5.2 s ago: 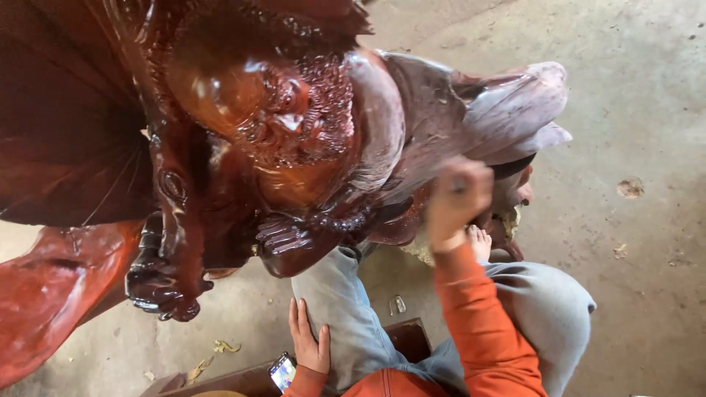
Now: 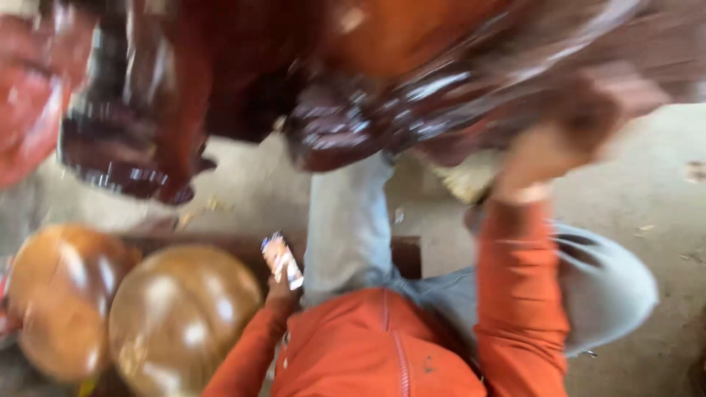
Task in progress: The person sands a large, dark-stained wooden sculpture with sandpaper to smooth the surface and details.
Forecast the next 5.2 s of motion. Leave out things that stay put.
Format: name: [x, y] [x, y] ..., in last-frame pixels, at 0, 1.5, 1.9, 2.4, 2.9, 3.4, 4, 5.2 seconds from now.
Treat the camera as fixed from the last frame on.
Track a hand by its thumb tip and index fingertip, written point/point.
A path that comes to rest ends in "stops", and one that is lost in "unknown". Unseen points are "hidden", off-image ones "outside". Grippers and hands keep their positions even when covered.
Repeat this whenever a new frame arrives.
small folded piece of sandpaper: hidden [542, 141] [507, 146] [485, 147] [521, 140] [484, 144] [485, 153] [517, 141]
left hand: [301, 291]/[284, 262] [274, 275]/[252, 252] [283, 284]/[264, 258] [276, 283]/[261, 257] [280, 284]/[265, 255] [296, 296]/[285, 278] [286, 269]/[274, 240] [294, 248]/[278, 231]
right hand: [602, 88]/[600, 97] [538, 103]/[541, 119] [502, 112]/[508, 124] [471, 119]/[482, 129] [501, 116]/[512, 125] [476, 119]/[486, 124] [480, 121]/[486, 126] [513, 114]/[520, 127]

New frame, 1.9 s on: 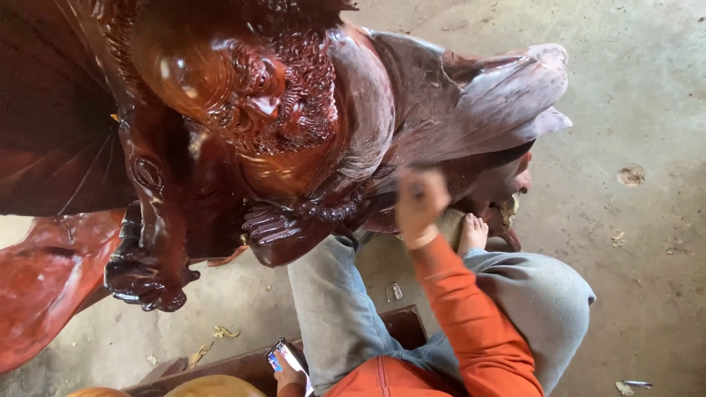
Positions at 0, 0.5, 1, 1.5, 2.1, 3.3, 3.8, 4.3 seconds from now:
small folded piece of sandpaper: [418, 191] [407, 195] [430, 182] [402, 194] [406, 201] [430, 183] [429, 181] [455, 172]
left hand: [297, 371]/[272, 349] [289, 372]/[269, 350] [293, 372]/[272, 346] [313, 380]/[298, 364] [294, 353]/[276, 328] [293, 329]/[275, 317] [309, 363]/[293, 363] [304, 365]/[282, 361]
right hand: [406, 168]/[411, 176] [390, 177]/[399, 183] [409, 169]/[418, 174] [390, 178]/[397, 180] [392, 178]/[398, 181] [420, 164]/[426, 172] [415, 164]/[425, 169] [439, 156]/[448, 166]

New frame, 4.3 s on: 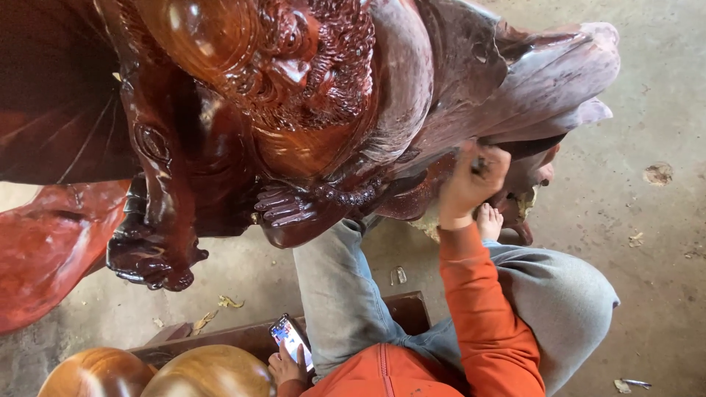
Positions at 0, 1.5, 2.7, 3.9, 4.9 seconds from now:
small folded piece of sandpaper: [477, 164] [484, 161] [500, 139] hidden [578, 111]
left hand: [301, 343]/[279, 338] [319, 269]/[288, 246] [312, 259]/[279, 240] [323, 246]/[292, 219] [312, 253]/[279, 227]
right hand: [461, 146]/[469, 157] [461, 140]/[468, 155] [489, 121]/[492, 143] [582, 90]/[578, 103] [562, 89]/[557, 103]

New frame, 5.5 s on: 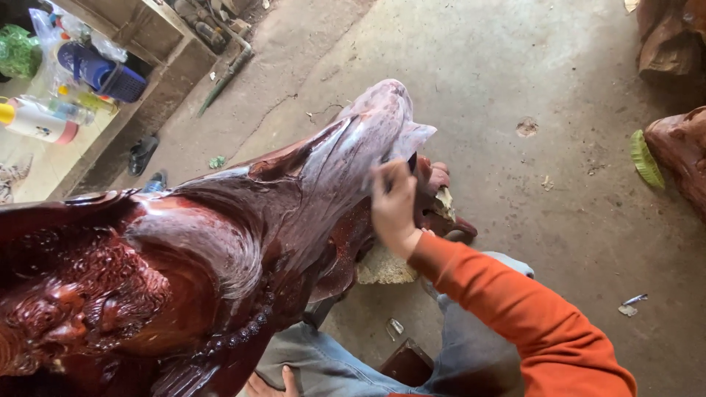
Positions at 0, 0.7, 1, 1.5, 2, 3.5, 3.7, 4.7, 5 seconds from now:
small folded piece of sandpaper: [385, 180] [397, 195] [364, 212] [364, 226] [397, 204] [330, 275] [307, 308] [311, 313] [307, 303]
right hand: [375, 163]/[379, 173] [387, 182]/[384, 189] [355, 201]/[358, 208] [352, 213]/[357, 218] [383, 194]/[386, 201] [312, 274]/[309, 278] [298, 295]/[296, 300] [292, 308]/[293, 324] [287, 301]/[289, 312]

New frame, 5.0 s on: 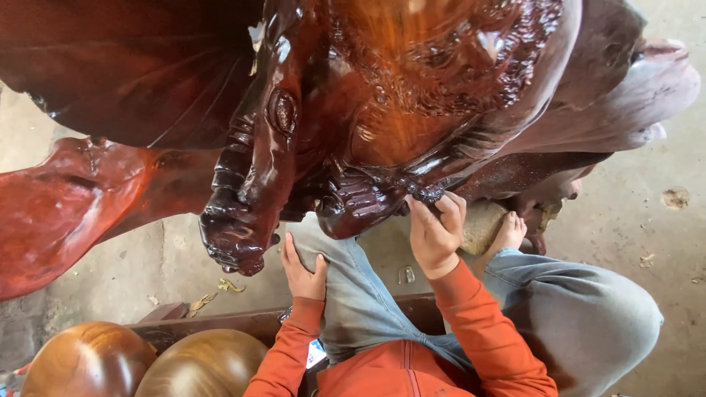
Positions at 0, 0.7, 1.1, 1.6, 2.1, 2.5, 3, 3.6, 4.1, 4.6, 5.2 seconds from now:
small folded piece of sandpaper: [432, 207] [383, 215] [386, 214] [361, 223] [373, 221] [381, 213] [374, 217] [450, 184] [455, 188] [400, 210] [441, 185]
right hand: [411, 193]/[408, 204] [365, 213]/[365, 225] [385, 210]/[386, 207] [350, 214]/[339, 215] [355, 216]/[354, 223] [375, 219]/[374, 225] [355, 214]/[352, 218] [436, 183]/[435, 185] [447, 171]/[443, 176] [397, 208]/[398, 209] [435, 185]/[432, 184]

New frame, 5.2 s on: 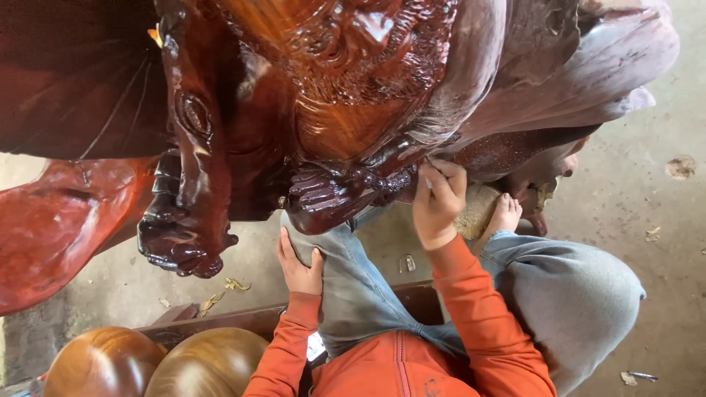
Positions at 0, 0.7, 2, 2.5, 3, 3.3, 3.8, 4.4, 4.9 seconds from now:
small folded piece of sandpaper: [428, 173] [424, 181] [334, 215] [408, 194] [440, 174] [430, 183] [467, 166] [398, 201] [411, 188]
right hand: [423, 174]/[419, 172] [408, 178]/[412, 180] [329, 208]/[310, 209] [403, 181]/[397, 184] [427, 166]/[416, 172] [403, 179]/[391, 186] [442, 151]/[436, 155] [390, 188]/[390, 191] [398, 185]/[401, 183]

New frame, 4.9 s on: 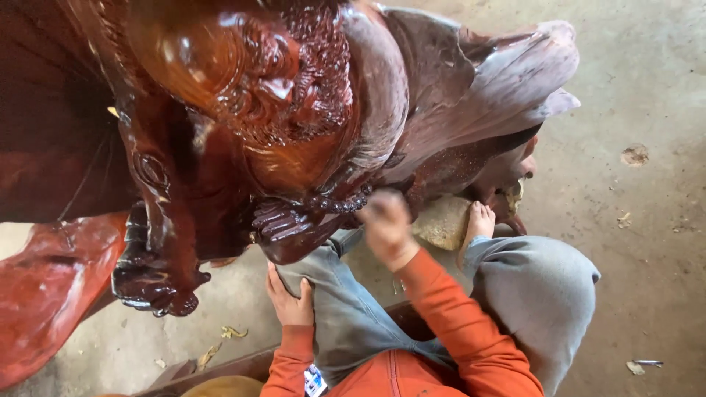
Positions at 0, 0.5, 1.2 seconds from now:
small folded piece of sandpaper: [377, 206] [441, 176] [479, 139]
right hand: [366, 206]/[367, 203] [426, 158]/[430, 159] [459, 121]/[461, 132]

